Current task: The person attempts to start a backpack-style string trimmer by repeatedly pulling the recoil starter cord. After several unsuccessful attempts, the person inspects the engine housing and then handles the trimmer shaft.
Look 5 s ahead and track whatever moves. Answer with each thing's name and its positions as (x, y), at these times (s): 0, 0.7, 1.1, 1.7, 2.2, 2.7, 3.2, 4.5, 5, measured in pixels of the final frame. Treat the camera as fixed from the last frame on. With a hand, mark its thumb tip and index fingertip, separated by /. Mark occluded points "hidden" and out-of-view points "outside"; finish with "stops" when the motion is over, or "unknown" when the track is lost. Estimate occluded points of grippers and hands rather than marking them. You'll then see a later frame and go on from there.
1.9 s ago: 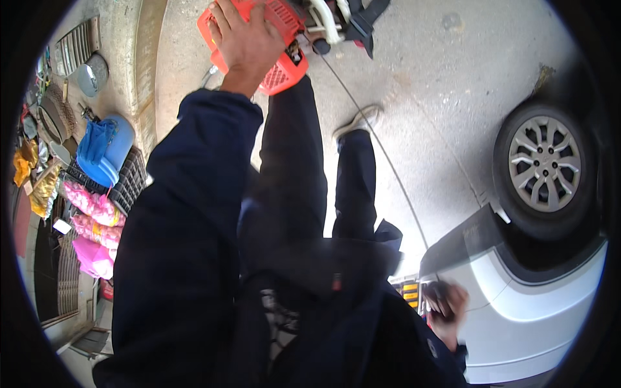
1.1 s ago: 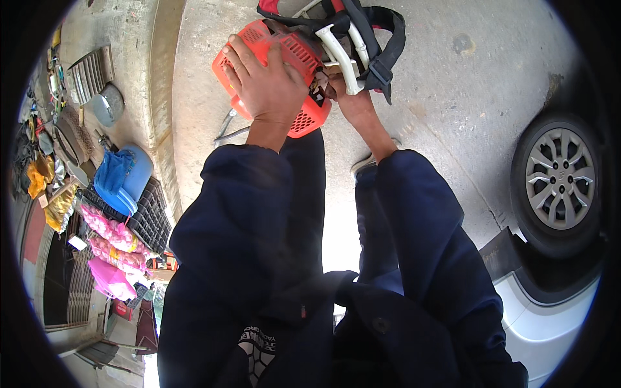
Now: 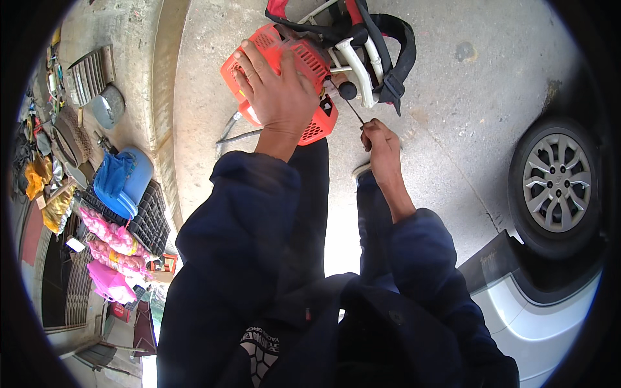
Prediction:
orange backpack string trimmer: (289, 78) (300, 78) (295, 77) (283, 72) (272, 68) stops
black recoil starter cord handle: (368, 136) (436, 307) (330, 87) (366, 67) (332, 82) (370, 179) (340, 126) (350, 125) (366, 150)
left hand: (296, 71)/(285, 47) (293, 67)/(283, 47) (294, 68)/(287, 43) (288, 69)/(280, 42) (279, 62)/(266, 38) (275, 62)/(267, 39) (278, 61)/(267, 39) stops
right hand: (365, 123)/(363, 138) (457, 293)/(437, 306) (332, 78)/(327, 82) (360, 73)/(359, 70) (331, 74)/(330, 86) (378, 180)/(375, 195) (341, 125)/(342, 136) (347, 128)/(343, 131) (369, 149)/(362, 161)

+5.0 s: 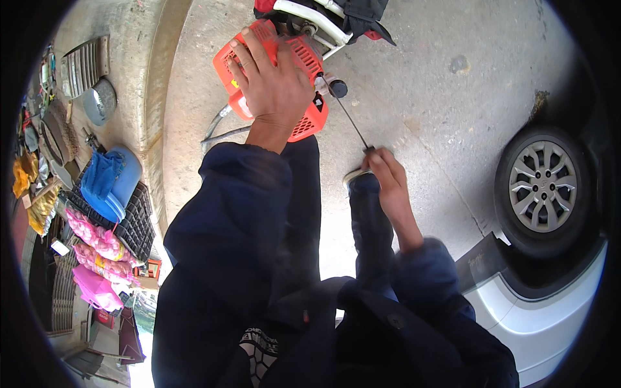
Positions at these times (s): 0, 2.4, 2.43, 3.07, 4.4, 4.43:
black recoil starter cord handle: (370, 156) (338, 98) (331, 95) (325, 84) (377, 127) (388, 138)
left hand: (291, 63)/(281, 44) (293, 64)/(286, 42) (294, 64)/(287, 44) (301, 66)/(294, 57) (318, 67)/(308, 53) (318, 67)/(309, 53)
right hand: (373, 155)/(365, 166) (344, 88)/(340, 110) (339, 82)/(335, 102) (327, 73)/(320, 79) (379, 109)/(378, 122) (384, 115)/(384, 128)

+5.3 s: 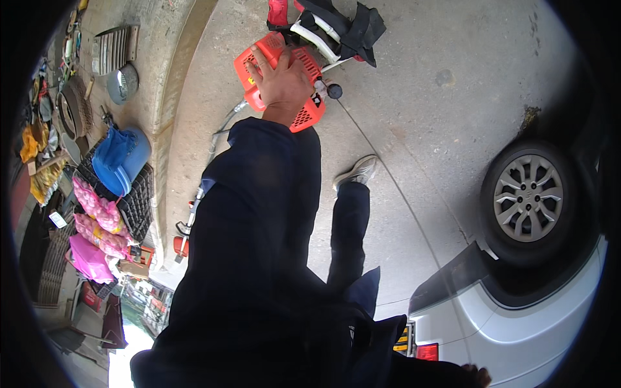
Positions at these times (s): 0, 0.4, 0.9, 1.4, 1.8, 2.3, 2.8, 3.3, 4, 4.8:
black recoil starter cord handle: (472, 372) (323, 94) (329, 99) (328, 94) (344, 120) (327, 94) (322, 88) (327, 91) (327, 104) (321, 97)
right hand: (496, 339)/(480, 350) (329, 83)/(322, 93) (321, 101)/(320, 98) (324, 92)/(319, 94) (342, 116)/(342, 127) (331, 94)/(326, 104) (324, 85)/(323, 92) (331, 85)/(325, 94) (330, 100)/(326, 110) (326, 94)/(318, 101)

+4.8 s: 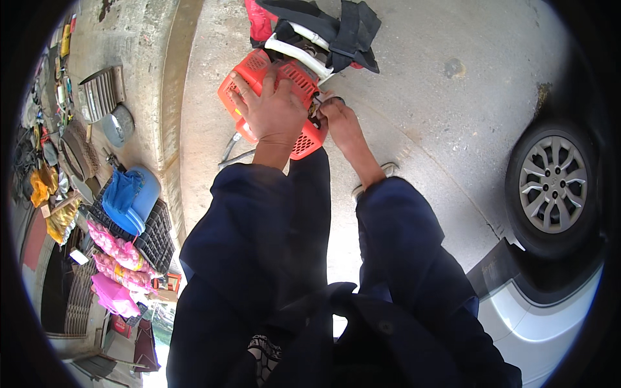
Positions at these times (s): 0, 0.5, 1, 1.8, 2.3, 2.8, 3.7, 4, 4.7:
orange backpack string trimmer: (281, 97) (285, 95) (278, 96) (300, 90) (293, 89) (293, 81) (296, 81) (308, 79) (305, 83)
black recoil starter cord handle: (323, 114) (468, 295) (318, 105) (398, 177) (344, 99) (361, 69) (387, 185) (491, 340) (338, 88)
left hand: (288, 92)/(286, 82) (291, 92)/(287, 79) (289, 91)/(287, 81) (304, 75)/(300, 60) (306, 84)/(301, 75) (322, 79)/(315, 65) (306, 69)/(303, 57) (321, 70)/(316, 55) (319, 77)/(318, 70)
right hand: (328, 110)/(320, 119) (445, 245)/(436, 261) (324, 99)/(317, 102) (436, 184)/(421, 197) (341, 91)/(342, 100) (355, 72)/(364, 78) (403, 180)/(394, 196) (499, 319)/(490, 317) (344, 81)/(336, 88)

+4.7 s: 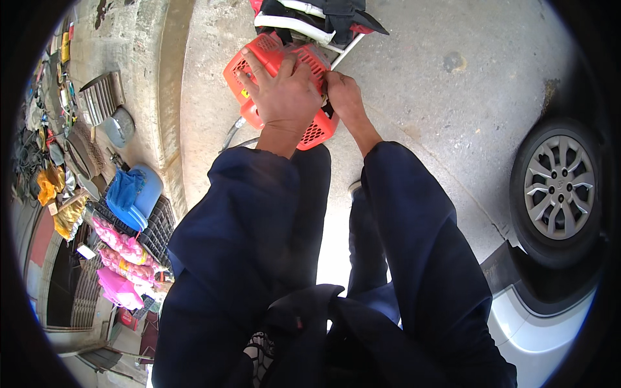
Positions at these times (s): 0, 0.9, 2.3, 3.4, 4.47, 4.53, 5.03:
orange backpack string trimmer: (288, 82) (309, 84) (306, 86) (313, 83) (308, 81) (309, 82) (318, 77)
black recoil starter cord handle: (327, 85) (382, 125) (348, 98) (349, 93) (349, 93) (349, 93) (445, 187)
left hand: (302, 76)/(302, 69) (318, 78)/(316, 68) (327, 78)/(318, 68) (323, 74)/(320, 64) (328, 76)/(322, 68) (326, 73)/(319, 66) (333, 69)/(326, 57)
right hand: (332, 78)/(326, 85) (384, 115)/(379, 139) (352, 87)/(343, 98) (358, 84)/(353, 100) (350, 81)/(346, 91) (353, 92)/(351, 101) (450, 181)/(435, 190)

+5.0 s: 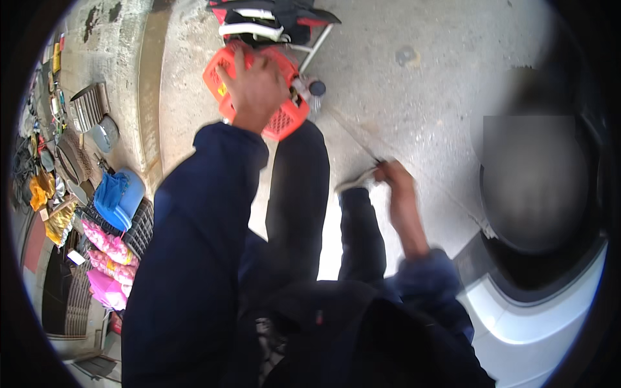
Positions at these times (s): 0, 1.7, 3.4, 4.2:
black recoil starter cord handle: (381, 170) (298, 84) (298, 87) (450, 318)
right hand: (385, 164)/(373, 174) (299, 75)/(292, 84) (297, 77)/(295, 87) (449, 304)/(445, 318)

